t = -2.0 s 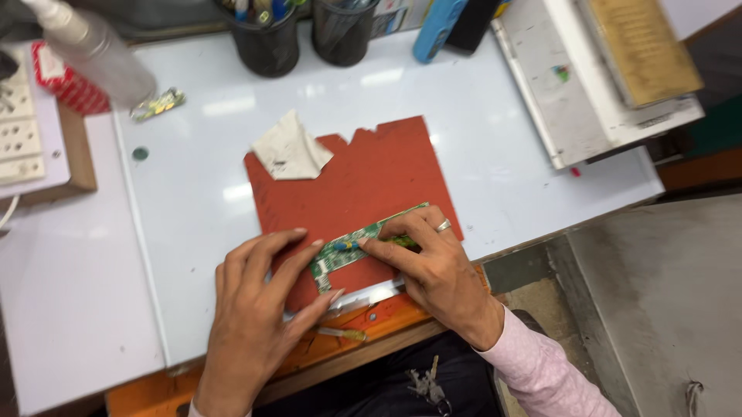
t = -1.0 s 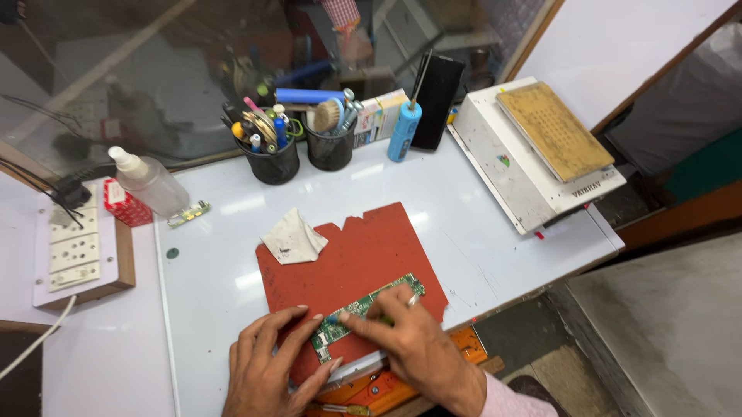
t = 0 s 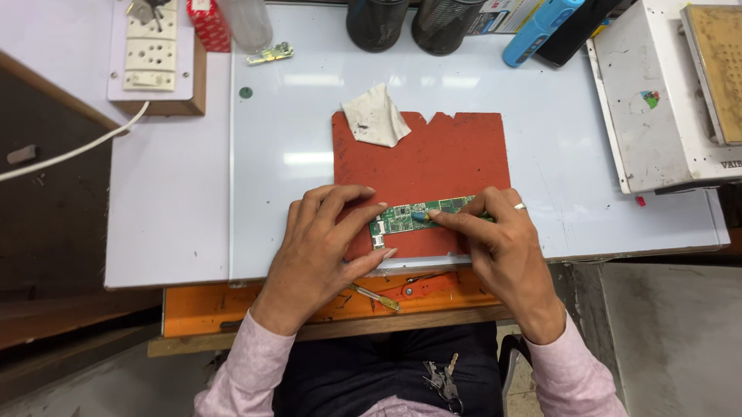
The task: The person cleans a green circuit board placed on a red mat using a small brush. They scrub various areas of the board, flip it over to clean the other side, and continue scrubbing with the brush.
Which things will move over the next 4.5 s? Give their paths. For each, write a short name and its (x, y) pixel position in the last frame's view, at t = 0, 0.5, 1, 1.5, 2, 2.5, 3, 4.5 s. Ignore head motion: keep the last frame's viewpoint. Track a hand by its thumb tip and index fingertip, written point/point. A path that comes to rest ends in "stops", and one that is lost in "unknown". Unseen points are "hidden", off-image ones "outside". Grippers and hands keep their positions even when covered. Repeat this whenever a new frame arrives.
small blue and green toothbrush: (452, 217) (453, 225) (458, 225) (464, 221) (470, 227) (441, 237) (452, 235) (447, 250)
right hand: (461, 230)/(428, 215) (477, 241)/(447, 224) (478, 240)/(438, 224) (478, 238)/(443, 215) (470, 239)/(462, 204) (438, 240)/(429, 216) (444, 238)/(442, 214) (441, 251)/(429, 223)

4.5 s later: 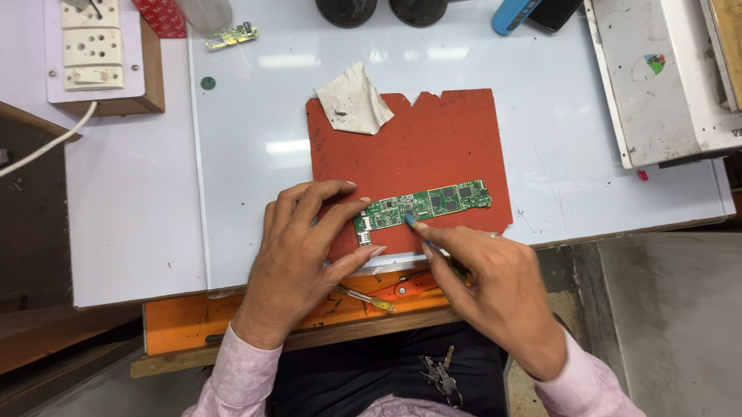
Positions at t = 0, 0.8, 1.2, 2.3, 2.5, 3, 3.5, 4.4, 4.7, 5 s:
small blue and green toothbrush: (435, 247) (430, 234) (427, 234) (434, 238) (433, 236) (439, 240) (432, 229) (430, 245) (430, 239) (425, 230)
right hand: (428, 249)/(413, 218) (422, 237)/(416, 213) (421, 241)/(417, 216) (429, 243)/(414, 210) (430, 246)/(415, 209) (435, 246)/(420, 212) (428, 239)/(418, 204) (424, 250)/(410, 215) (427, 247)/(411, 214) (422, 240)/(408, 204)

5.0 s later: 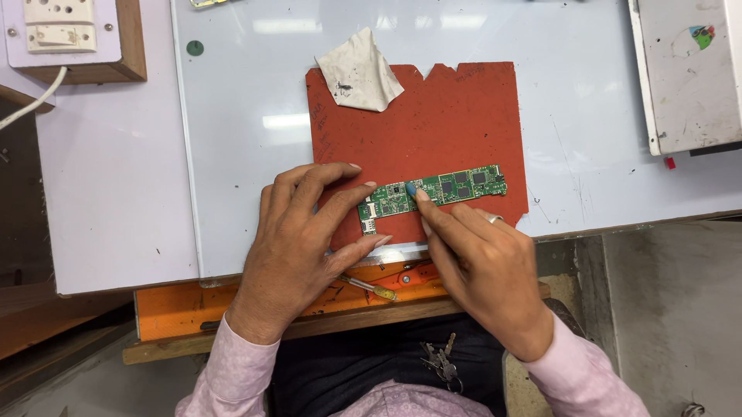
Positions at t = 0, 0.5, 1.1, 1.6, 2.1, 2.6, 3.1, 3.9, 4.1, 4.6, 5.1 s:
small blue and green toothbrush: (436, 220) (445, 229) (436, 226) (440, 227) (422, 215) (422, 223) (415, 218) (415, 221) (451, 217) (453, 211) (446, 238)
right hand: (431, 230)/(418, 191) (440, 235)/(423, 194) (434, 240)/(423, 195) (436, 236)/(421, 193) (420, 223)/(408, 186) (413, 229)/(398, 189) (412, 228)/(399, 186) (408, 231)/(396, 189) (449, 223)/(440, 182) (436, 212)/(431, 175) (428, 239)/(418, 197)

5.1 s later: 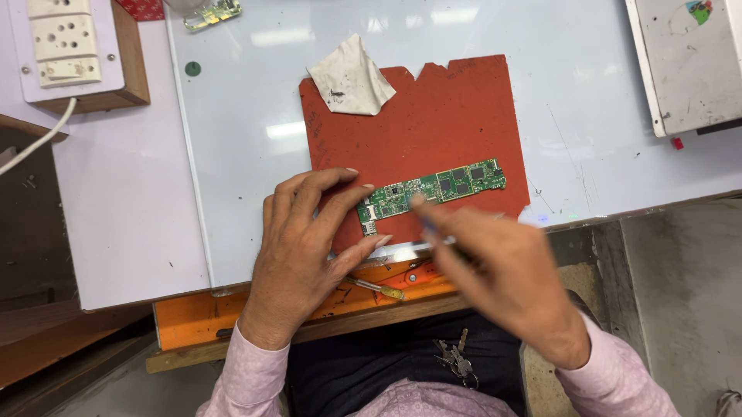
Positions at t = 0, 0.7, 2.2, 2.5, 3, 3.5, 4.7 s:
green circuit board: (431, 189) (417, 178) (413, 183) (399, 188) (395, 189) (400, 194) (402, 194)
small blue and green toothbrush: (444, 237) (500, 178) (534, 160) (506, 179) (486, 183) (469, 190) (450, 192)
left hand: (387, 246)/(366, 193) (364, 228)/(371, 209) (364, 209)/(361, 193) (347, 192)/(340, 178) (362, 241)/(354, 190) (363, 260)/(352, 188) (355, 255)/(349, 205)
right hand: (426, 239)/(413, 198) (504, 193)/(505, 145) (537, 168)/(536, 129) (506, 184)/(503, 147) (486, 185)/(478, 160) (472, 193)/(464, 180) (470, 205)/(435, 200)

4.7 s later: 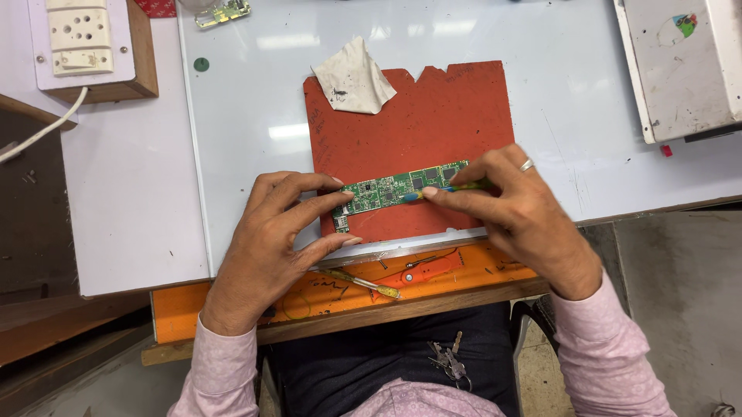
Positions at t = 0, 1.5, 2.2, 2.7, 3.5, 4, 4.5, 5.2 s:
small blue and green toothbrush: (448, 190) (451, 188) (480, 180) (460, 183) (464, 172) (479, 169) (490, 165) (501, 164)
right hand: (467, 203)/(433, 197) (484, 203)/(436, 185) (499, 192)/(455, 193) (491, 195)/(443, 183) (470, 182)/(435, 178) (492, 179)/(453, 173) (508, 184)/(464, 162) (526, 176)/(477, 168)

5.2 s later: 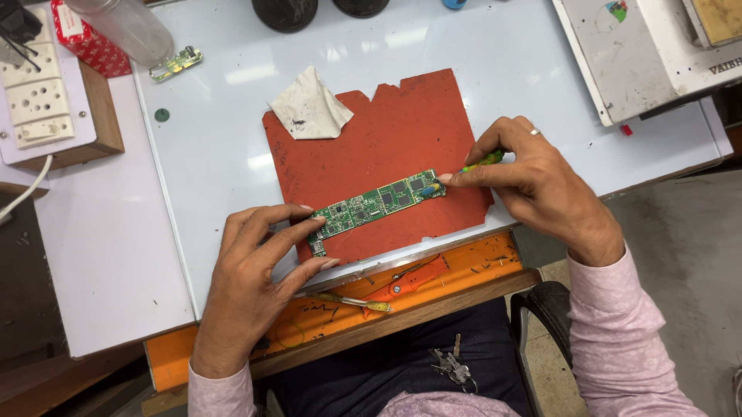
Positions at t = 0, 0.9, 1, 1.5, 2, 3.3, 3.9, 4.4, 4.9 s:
right hand: (491, 180)/(440, 180) (482, 179)/(441, 178) (484, 183)/(446, 182) (473, 170)/(446, 173) (482, 174)/(445, 170) (491, 176)/(444, 174) (485, 177)/(446, 173) (483, 180)/(436, 182) (467, 178)/(428, 175)

